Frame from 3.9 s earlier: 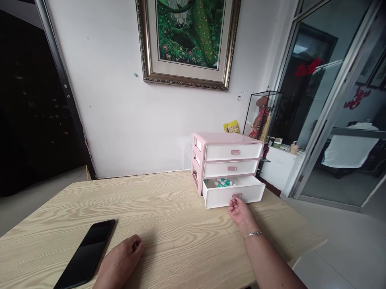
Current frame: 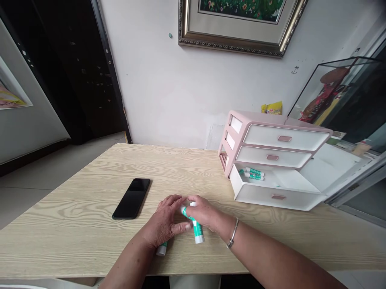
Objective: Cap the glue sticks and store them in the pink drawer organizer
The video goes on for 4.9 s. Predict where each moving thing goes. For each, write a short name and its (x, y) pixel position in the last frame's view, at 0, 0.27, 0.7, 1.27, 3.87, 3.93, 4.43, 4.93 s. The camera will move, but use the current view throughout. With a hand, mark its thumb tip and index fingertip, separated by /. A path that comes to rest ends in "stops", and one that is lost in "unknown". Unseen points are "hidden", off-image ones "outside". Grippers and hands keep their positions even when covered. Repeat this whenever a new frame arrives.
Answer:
green and white glue stick: (162, 247) (162, 247) (168, 244) (169, 238) hidden hidden (166, 239) (166, 239)
green and white glue stick: (188, 214) (183, 248) (176, 251) (178, 224) (177, 220) stops
green and white glue stick: (197, 227) (202, 231) (189, 243) (200, 225) (184, 218) stops
left hand: (191, 226)/(189, 199) (190, 220)/(188, 206) (183, 212)/(186, 211) (180, 204)/(185, 203) (183, 221)/(188, 209) (183, 221)/(188, 208) (184, 220)/(190, 207) (186, 221)/(189, 206)
right hand: (187, 215)/(186, 201) (191, 218)/(189, 202) (176, 274)/(176, 221) (190, 215)/(190, 199) (247, 180)/(238, 175) (246, 181)/(238, 175) (259, 179)/(252, 174) (221, 212)/(221, 202)

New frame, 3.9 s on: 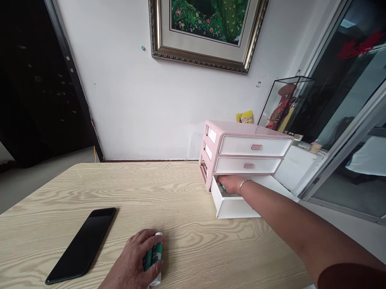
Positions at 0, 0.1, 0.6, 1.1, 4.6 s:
green and white glue stick: hidden hidden hidden (201, 245) (167, 265)
green and white glue stick: hidden hidden hidden (210, 232) (177, 256)
green and white glue stick: hidden hidden hidden (218, 238) (187, 264)
left hand: (157, 259)/(165, 240) (157, 259)/(165, 240) (159, 258)/(166, 237) (160, 260)/(165, 237) (156, 241)/(161, 236)
right hand: (228, 191)/(219, 186) (228, 191)/(220, 186) (240, 189)/(233, 184) (200, 244)/(200, 227) unknown

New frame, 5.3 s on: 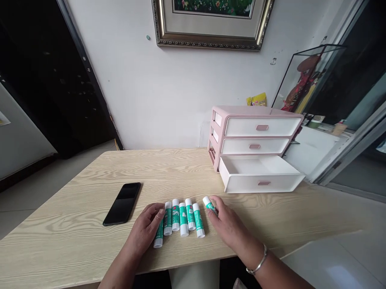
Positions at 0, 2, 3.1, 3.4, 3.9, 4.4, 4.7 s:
white bottom drawer with pink handle: (261, 176) (247, 164) stops
green and white glue stick: (159, 233) (159, 229) (160, 227) (160, 224) (160, 223) (158, 221) (154, 220)
green and white glue stick: (210, 207) (213, 218) (210, 219) (209, 218) (213, 221) stops
left hand: (165, 210)/(168, 207) (162, 217)/(164, 209) (158, 245)/(159, 230) (155, 241)/(159, 228) (158, 237)/(159, 224) (159, 226)/(155, 225) (154, 222)/(152, 224)
right hand: (211, 209)/(208, 199) (233, 178)/(235, 165) (215, 233)/(211, 219) (213, 232)/(208, 218) (217, 231)/(212, 215) (217, 228)/(215, 215) (219, 226)/(216, 215)

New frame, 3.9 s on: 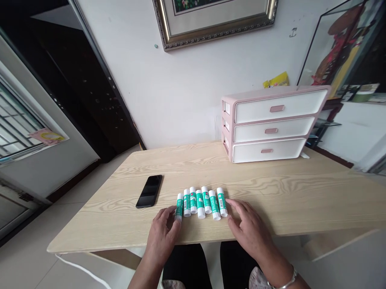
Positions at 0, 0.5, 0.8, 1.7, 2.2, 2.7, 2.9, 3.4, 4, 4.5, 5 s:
green and white glue stick: (179, 206) (178, 205) (174, 204) (198, 178) (200, 183) (203, 190) (200, 189) (202, 189) (170, 186) (167, 187) (165, 187)
white glue stick cap: hidden hidden (177, 195) (204, 177) hidden hidden hidden hidden hidden (222, 179) (222, 181)
left hand: (178, 217)/(179, 208) (178, 209)/(175, 209) (174, 205)/(172, 207) (199, 184)/(199, 178) (208, 193)/(210, 198) (205, 199)/(207, 208) (205, 201)/(203, 194) (206, 200)/(208, 211) (172, 192)/(169, 189) (166, 194)/(164, 192) (185, 197)/(183, 197)
right hand: (232, 215)/(227, 201) (232, 212)/(229, 201) (234, 210)/(231, 200) (205, 171)/(203, 176) (208, 179)/(211, 184) (206, 185)/(210, 191) (203, 182)/(203, 186) (210, 189)/(205, 194) (222, 171)/(222, 171) (220, 179)/(221, 178) (221, 183)/(220, 181)

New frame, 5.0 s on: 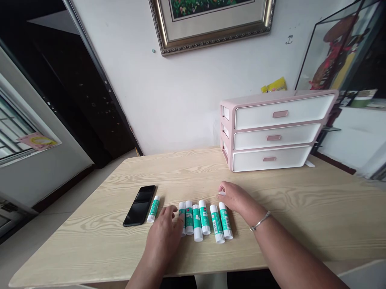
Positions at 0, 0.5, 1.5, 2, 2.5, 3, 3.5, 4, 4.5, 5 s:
green and white glue stick: (182, 217) (180, 215) (207, 207) (211, 213) (165, 206) (159, 207) (157, 207) stops
green and white glue stick: (189, 218) (189, 218) (189, 218) (189, 218) (189, 218) (189, 218) (189, 218) (190, 217) (187, 212) (206, 202)
white glue stick cap: hidden (181, 205) hidden hidden hidden (231, 185) (227, 190) (226, 194) hidden hidden
white glue stick cap: hidden hidden hidden hidden hidden hidden hidden (188, 205) (189, 206) (208, 196)
left hand: (179, 214)/(177, 212) (180, 216)/(178, 209) (204, 214)/(208, 199) (208, 214)/(211, 224) (162, 211)/(160, 204) (159, 212)/(157, 208) (159, 208)/(156, 205) (182, 212)/(179, 210) (185, 215)/(184, 214) (200, 209)/(200, 201)
right hand: (220, 196)/(220, 193) (219, 194)/(218, 190) (205, 190)/(204, 200) (219, 188)/(214, 190) (227, 174)/(227, 174) (230, 187)/(228, 184) (229, 194)/(224, 191) (227, 197)/(221, 189) (225, 184)/(219, 181) (210, 187)/(206, 194)

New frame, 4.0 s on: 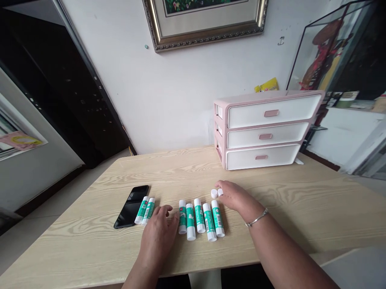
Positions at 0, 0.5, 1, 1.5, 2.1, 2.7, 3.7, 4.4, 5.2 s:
green and white glue stick: (182, 217) (180, 212) (200, 201) (208, 212) (168, 209) (157, 207) stops
green and white glue stick: (191, 222) (191, 222) (191, 222) (191, 222) (191, 222) (191, 222) (189, 221) (185, 212) (207, 213)
white glue stick cap: (182, 204) (183, 205) (201, 195) hidden hidden hidden (228, 185) (228, 188) (228, 191)
white glue stick cap: hidden hidden hidden hidden hidden hidden hidden (180, 199) (214, 187)
left hand: (175, 211)/(173, 210) (178, 214)/(177, 213) (193, 208)/(194, 200) (210, 212)/(210, 218) (170, 212)/(168, 206) (159, 211)/(158, 206) (186, 217)/(183, 217) (186, 208)/(184, 213) (208, 215)/(207, 214)
right hand: (220, 195)/(215, 188) (219, 183)/(213, 179) (203, 186)/(200, 193) (203, 196)/(195, 198) (222, 175)/(222, 174) (222, 178)/(223, 179) (228, 185)/(225, 187) (217, 177)/(215, 179) (203, 196)/(195, 197)

